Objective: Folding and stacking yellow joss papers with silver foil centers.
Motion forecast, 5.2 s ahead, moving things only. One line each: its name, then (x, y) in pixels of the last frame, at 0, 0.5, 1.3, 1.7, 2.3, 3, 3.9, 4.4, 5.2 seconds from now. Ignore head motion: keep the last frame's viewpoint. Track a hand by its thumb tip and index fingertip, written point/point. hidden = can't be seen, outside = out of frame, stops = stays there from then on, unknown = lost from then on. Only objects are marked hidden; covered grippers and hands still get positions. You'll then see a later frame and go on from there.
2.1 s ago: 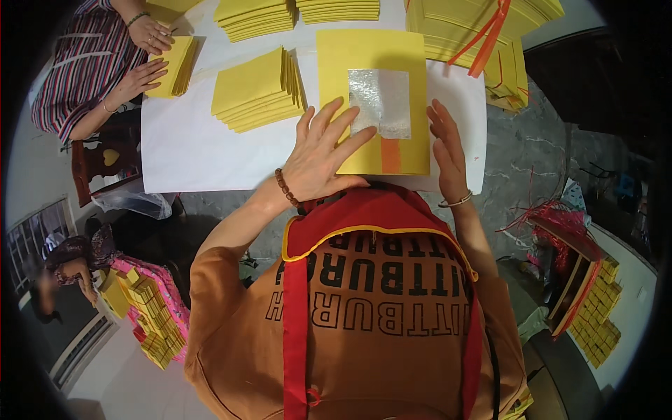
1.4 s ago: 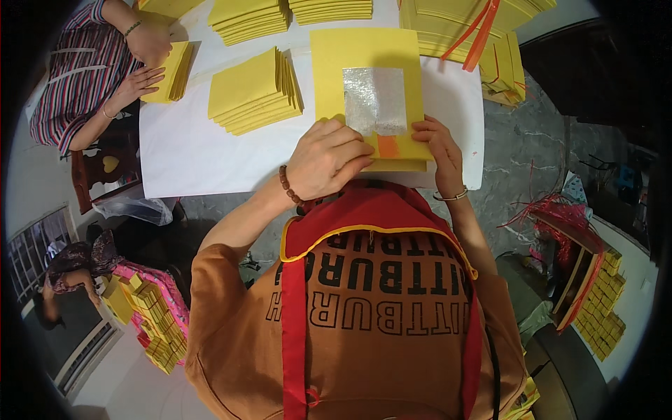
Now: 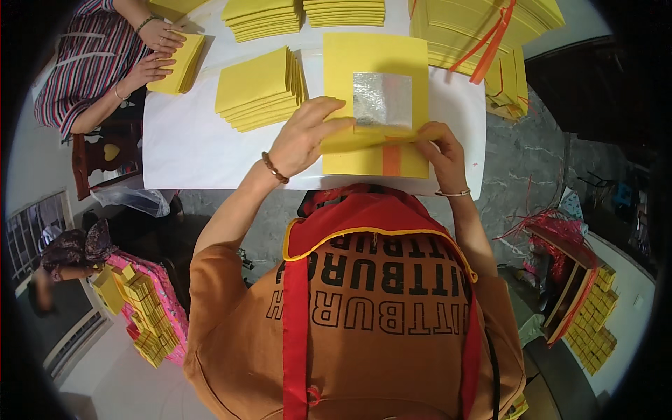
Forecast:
yellow joss paper with silver foil: (376, 94) (377, 136) (381, 100) (379, 97) (377, 97) (375, 97) (251, 85) (260, 92) (253, 79)
left hand: (341, 147)/(353, 114) (333, 164)/(352, 152) (343, 102)/(337, 102) (344, 98)/(331, 96) (392, 139)/(400, 94) (376, 145)/(389, 106) (243, 94)/(255, 71) (265, 119)/(271, 87) (358, 169)/(370, 132)
right hand: (419, 146)/(420, 128) (407, 178)/(391, 157) (410, 121)/(418, 94) (409, 118)/(417, 96) (408, 114)/(416, 91) (375, 176)/(380, 131) (433, 150)/(428, 131) (428, 148)/(423, 137) (415, 140)/(412, 132)

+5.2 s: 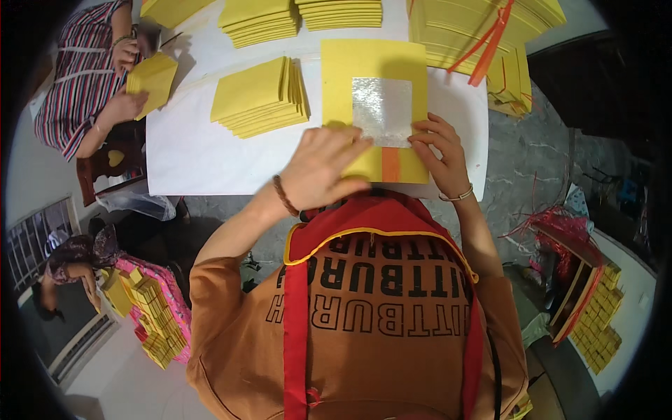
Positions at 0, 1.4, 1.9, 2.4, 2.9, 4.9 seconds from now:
left hand: (359, 176)/(370, 140) (363, 154)/(364, 151) (362, 148)/(362, 148) (362, 149)/(361, 149) (338, 173)/(359, 136) (344, 103)/(337, 89)
right hand: (417, 145)/(414, 137) (430, 134)/(415, 136) (441, 134)/(421, 135) (448, 129)/(419, 135) (416, 147)/(419, 137) (409, 135)/(415, 105)

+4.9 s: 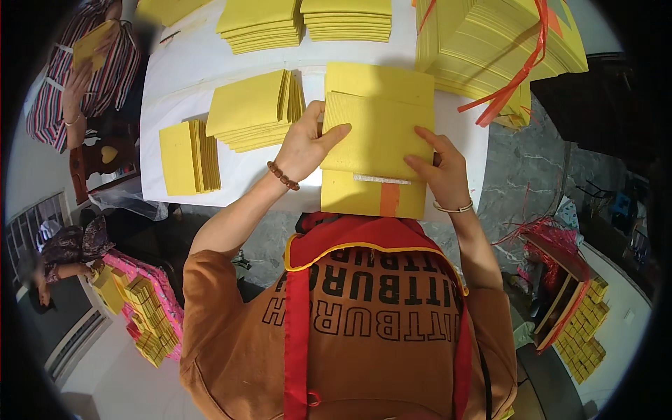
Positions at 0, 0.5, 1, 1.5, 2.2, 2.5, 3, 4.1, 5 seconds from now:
yellow joss paper with silver foil: (378, 134) (380, 135) (380, 137) (381, 136) (380, 131) (346, 108) (257, 103) hidden hidden
stack of folded yellow papers: (255, 112) (255, 112) (255, 112) (255, 112) (255, 112) (255, 112) (255, 112) (275, 103) (281, 182)
left hand: (345, 127)/(338, 109) (391, 167)/(406, 130) (382, 161)/(396, 129) (358, 158)/(371, 140) (363, 163)/(379, 139) (311, 125)/(325, 98) (248, 126)/(252, 104) (253, 107)/(261, 108) (257, 204)/(243, 169)
right hand: (408, 161)/(416, 131) (409, 160)/(417, 129) (372, 181)/(377, 138) (371, 173)/(372, 135) (422, 143)/(426, 109) (462, 151)/(467, 127) (442, 149)/(450, 122) (289, 95)/(318, 64) (294, 220)/(326, 150)

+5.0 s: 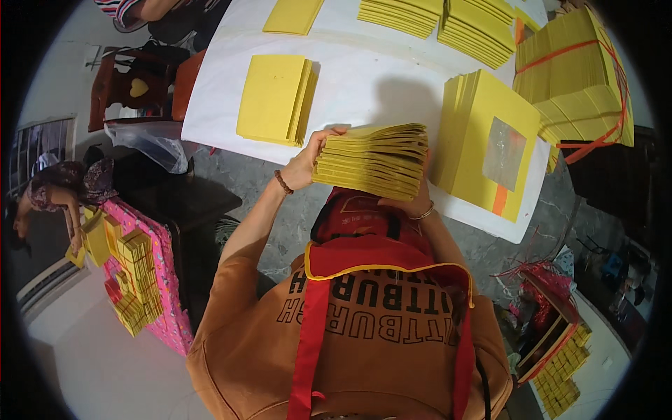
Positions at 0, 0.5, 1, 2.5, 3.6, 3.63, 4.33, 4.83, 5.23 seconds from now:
stack of folded yellow papers: (371, 161) (369, 158) (384, 159) (403, 120) (423, 118) (426, 119) (416, 134) stops
left hand: (342, 176)/(338, 134) (343, 180)/(336, 120) (354, 167)/(354, 116) (401, 164)/(371, 103) (399, 144)/(386, 97) (398, 145)/(386, 98) (389, 121)/(385, 81) (402, 118)/(390, 79) (408, 125)/(390, 81)
right hand: (377, 203)/(427, 143) (380, 194)/(427, 136) (388, 196)/(403, 155) (405, 168)/(408, 143) (428, 141)/(423, 119) (428, 144)/(423, 121) (426, 131)/(404, 114) (432, 127)/(405, 111) (434, 134)/(405, 116)

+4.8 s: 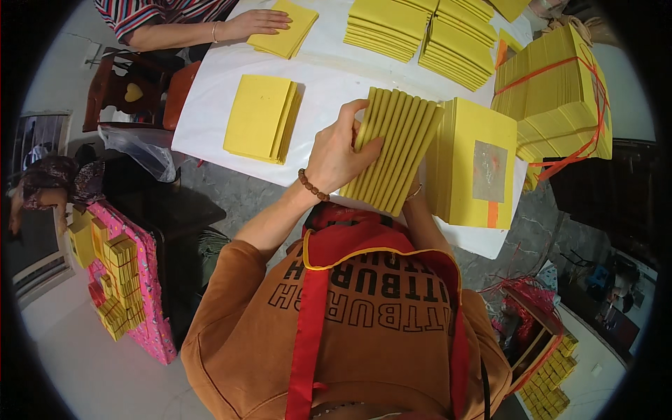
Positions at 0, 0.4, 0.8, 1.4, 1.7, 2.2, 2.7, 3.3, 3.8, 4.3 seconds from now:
yellow joss paper with silver foil: (484, 165) (484, 165) (484, 165) (484, 165) (484, 165) (484, 165) (484, 165) (484, 165) (474, 165) (462, 166)
stack of folded yellow papers: (392, 150) (389, 152) (389, 149) (387, 84) (410, 6) outside outside outside hidden hidden
stack of unfolded foil-centered joss papers: (474, 165) (474, 165) (474, 165) (474, 165) (474, 165) (474, 165) (474, 165) (474, 165) (466, 164) (454, 165)
left hand: (375, 140)/(365, 103) (381, 147)/(365, 105) (391, 147)/(373, 103) (371, 67)/(355, 45) outside outside outside outside (411, 137)/(408, 130) (417, 139)/(420, 139)
right hand: (407, 148)/(382, 132) (408, 154)/(382, 137) (408, 153)/(381, 140) (422, 99)/(424, 81) (481, 20)/(452, 27) outside outside (506, 58)/(494, 52) (510, 175)/(494, 158) (474, 195)/(468, 178)

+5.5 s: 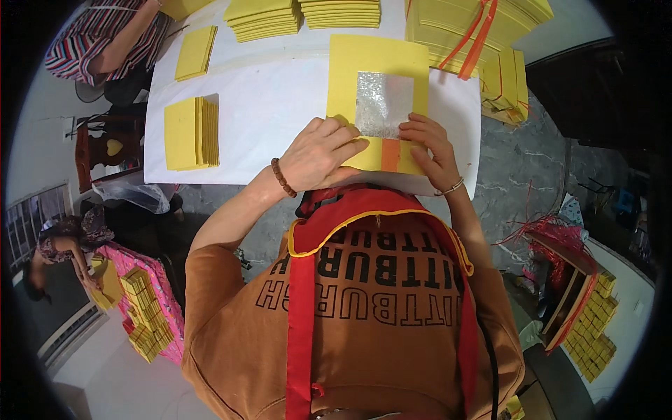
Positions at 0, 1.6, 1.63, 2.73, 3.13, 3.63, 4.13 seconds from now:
left hand: (355, 173)/(363, 145) (358, 144)/(357, 146) (358, 144)/(357, 146) (364, 144)/(361, 143) (363, 143)/(363, 146) (363, 144)/(364, 146) (370, 166)/(372, 145)
right hand: (412, 149)/(404, 133) (404, 155)/(404, 127) (403, 155)/(404, 127) (404, 151)/(404, 125) (405, 154)/(407, 120) (404, 153)/(407, 120) (408, 151)/(405, 125)

